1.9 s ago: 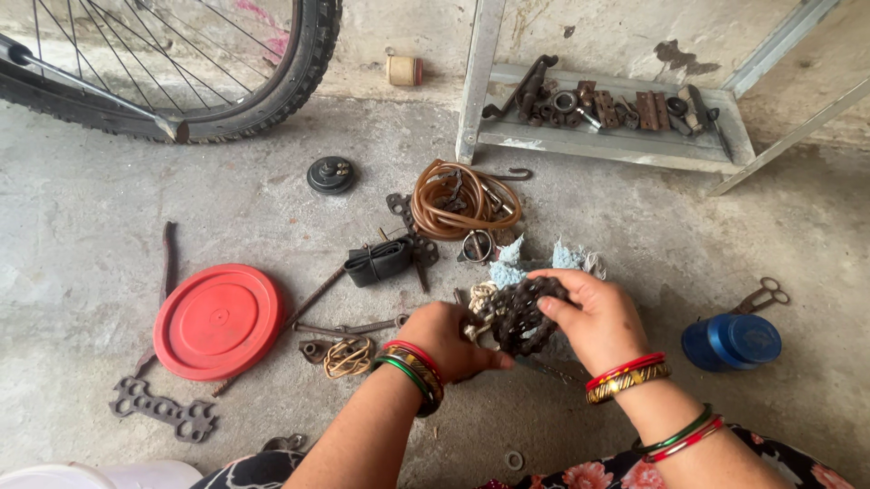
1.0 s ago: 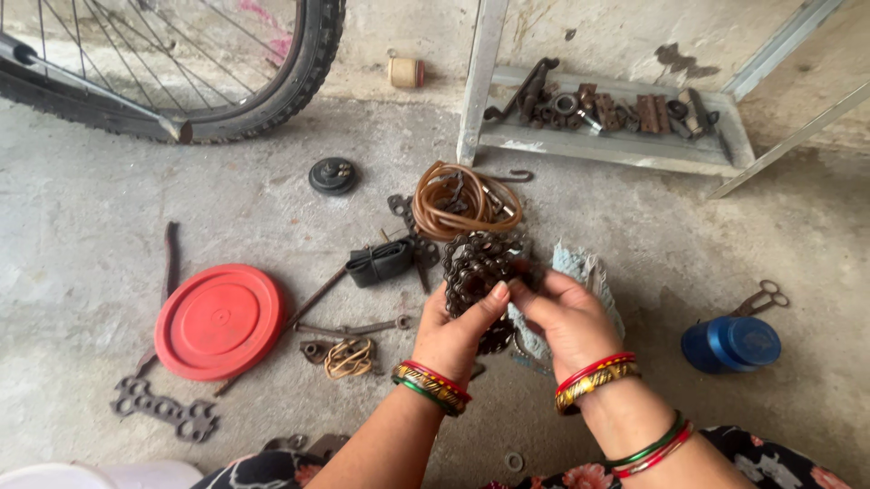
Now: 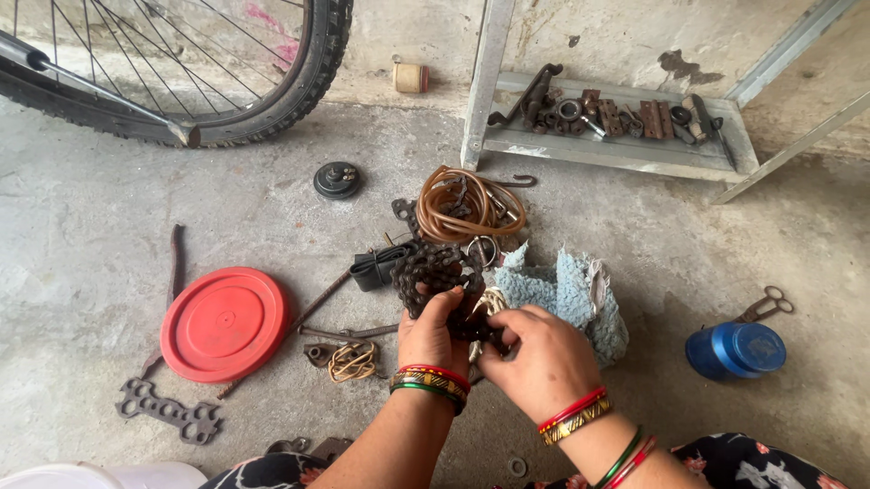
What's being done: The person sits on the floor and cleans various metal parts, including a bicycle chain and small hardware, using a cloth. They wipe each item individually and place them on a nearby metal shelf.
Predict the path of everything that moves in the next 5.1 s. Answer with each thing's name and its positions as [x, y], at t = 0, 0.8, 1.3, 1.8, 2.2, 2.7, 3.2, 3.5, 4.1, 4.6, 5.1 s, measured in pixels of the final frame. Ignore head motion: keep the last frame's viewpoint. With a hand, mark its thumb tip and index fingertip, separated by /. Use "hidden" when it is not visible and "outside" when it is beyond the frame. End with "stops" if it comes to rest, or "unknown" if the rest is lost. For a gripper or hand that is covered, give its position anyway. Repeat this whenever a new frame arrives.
dark bicycle chain bundle: [438, 283] [430, 286] [421, 274] [433, 273] [444, 272] [432, 268] [458, 277] [454, 278] [474, 306] [398, 254] [430, 259]
left hand: [454, 290]/[444, 276] [442, 286]/[435, 271] [440, 283]/[433, 264] [454, 287]/[443, 272] [466, 290]/[460, 277] [455, 276]/[446, 263] [473, 289]/[465, 283] [472, 289]/[472, 284] [475, 294]/[494, 291] [399, 255]/[406, 240] [422, 259]/[444, 242]
right hand: [486, 350]/[494, 322] [480, 356]/[472, 343] [480, 350]/[482, 328] [469, 345]/[479, 338] [484, 335]/[497, 335] [488, 335]/[503, 343] [475, 336]/[469, 322] [477, 306]/[484, 302] [475, 305]/[482, 288] [514, 350]/[518, 365] [510, 340]/[498, 330]

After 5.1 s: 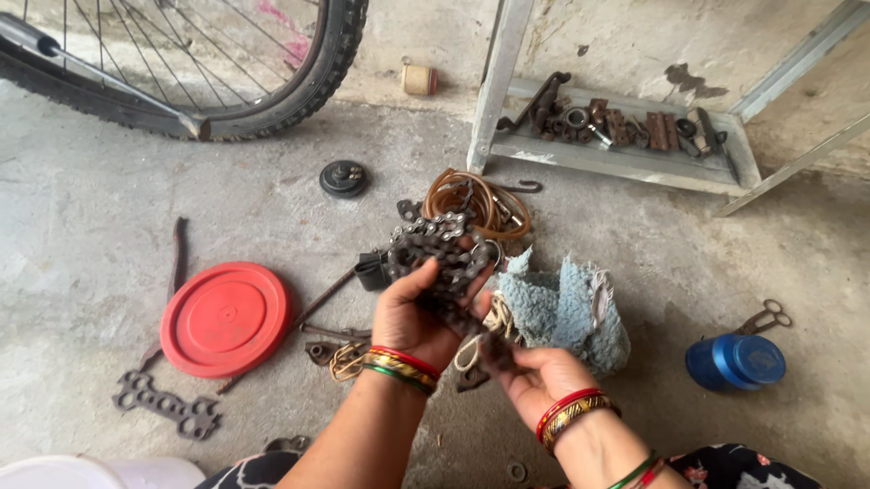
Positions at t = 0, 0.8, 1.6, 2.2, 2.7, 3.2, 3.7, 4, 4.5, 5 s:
dark bicycle chain bundle: [438, 261] [490, 309] [506, 331] [460, 286] [486, 308] [488, 299] [518, 296] [575, 274] [608, 150] [555, 84]
left hand: [432, 260]/[453, 243] [474, 313]/[492, 305] [501, 346]/[495, 266] [457, 300]/[440, 247] [475, 313]/[474, 261] [457, 266]/[471, 248] [473, 268]/[499, 252] [529, 257]/[532, 251] [580, 149]/[563, 156] [542, 88]/[535, 98]
right hand: [514, 343]/[503, 333] [528, 296]/[526, 271] [509, 279]/[488, 222] [514, 351]/[509, 349] [540, 320]/[532, 308] [513, 307]/[504, 290] [539, 308]/[527, 277] [600, 278]/[585, 245] [641, 144]/[632, 137] [573, 74]/[582, 56]

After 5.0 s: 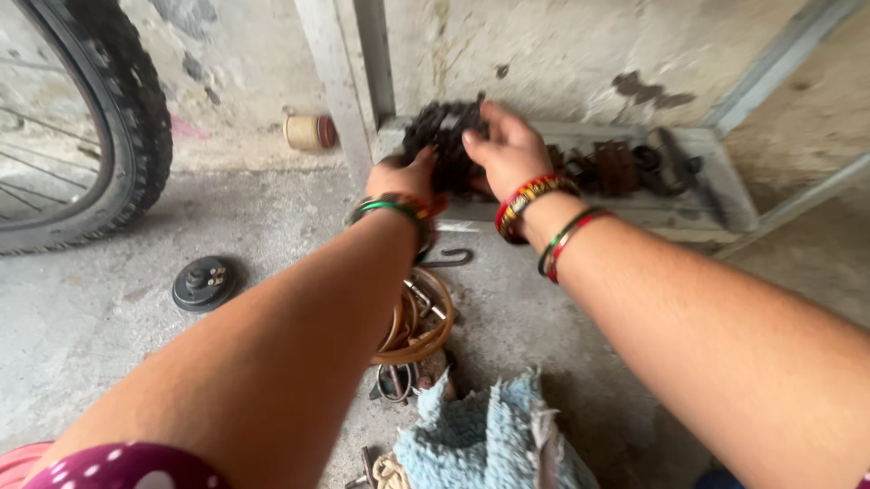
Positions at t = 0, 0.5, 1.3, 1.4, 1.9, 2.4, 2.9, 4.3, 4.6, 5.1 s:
dark bicycle chain bundle: [443, 143] [429, 136] [432, 159] stops
coiled brown rubber tube: [415, 316] [415, 316] [415, 316] [415, 316] [415, 316] [297, 373] outside outside outside outside
left hand: [431, 146]/[428, 154] [428, 141]/[403, 146] [411, 258]/[421, 194] [385, 291]/[389, 229] outside outside/[86, 468] outside unknown
right hand: [466, 126]/[481, 96] [443, 116]/[449, 106] [461, 198]/[472, 158] [437, 238]/[447, 195] [340, 411]/[332, 355] [212, 459]/[205, 435] unknown

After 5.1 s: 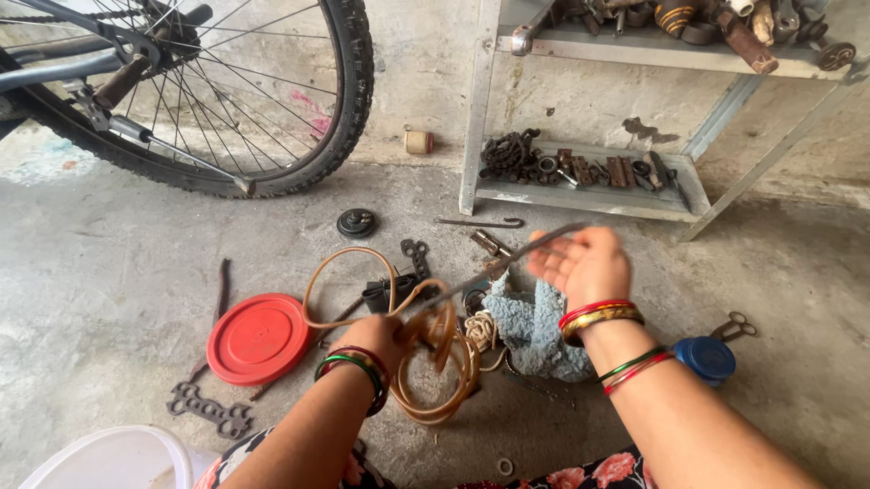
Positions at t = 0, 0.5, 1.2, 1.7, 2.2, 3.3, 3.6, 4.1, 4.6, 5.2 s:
coiled brown rubber tube: [421, 346] [422, 342] [447, 322] [449, 343] [438, 345] [473, 312] [471, 330] [469, 340] [495, 331] [447, 341]
short dark chain piece: [492, 270] [520, 275] hidden hidden hidden hidden hidden hidden hidden hidden
left hand: [415, 340]/[404, 342] [399, 272]/[406, 288] [345, 284]/[339, 282] [500, 326]/[488, 312] [404, 286]/[405, 290] [396, 301]/[371, 283] [473, 278]/[465, 284] [377, 305]/[372, 302] [447, 283]/[456, 275] [458, 255]/[459, 242]
right hand: [587, 229]/[565, 234] [574, 236]/[559, 241] [594, 221]/[582, 232] [513, 186]/[510, 188] [538, 193]/[544, 239] [554, 282]/[535, 263] [538, 265]/[533, 263] [546, 304]/[526, 303] [572, 235]/[561, 211] [502, 250]/[483, 215]

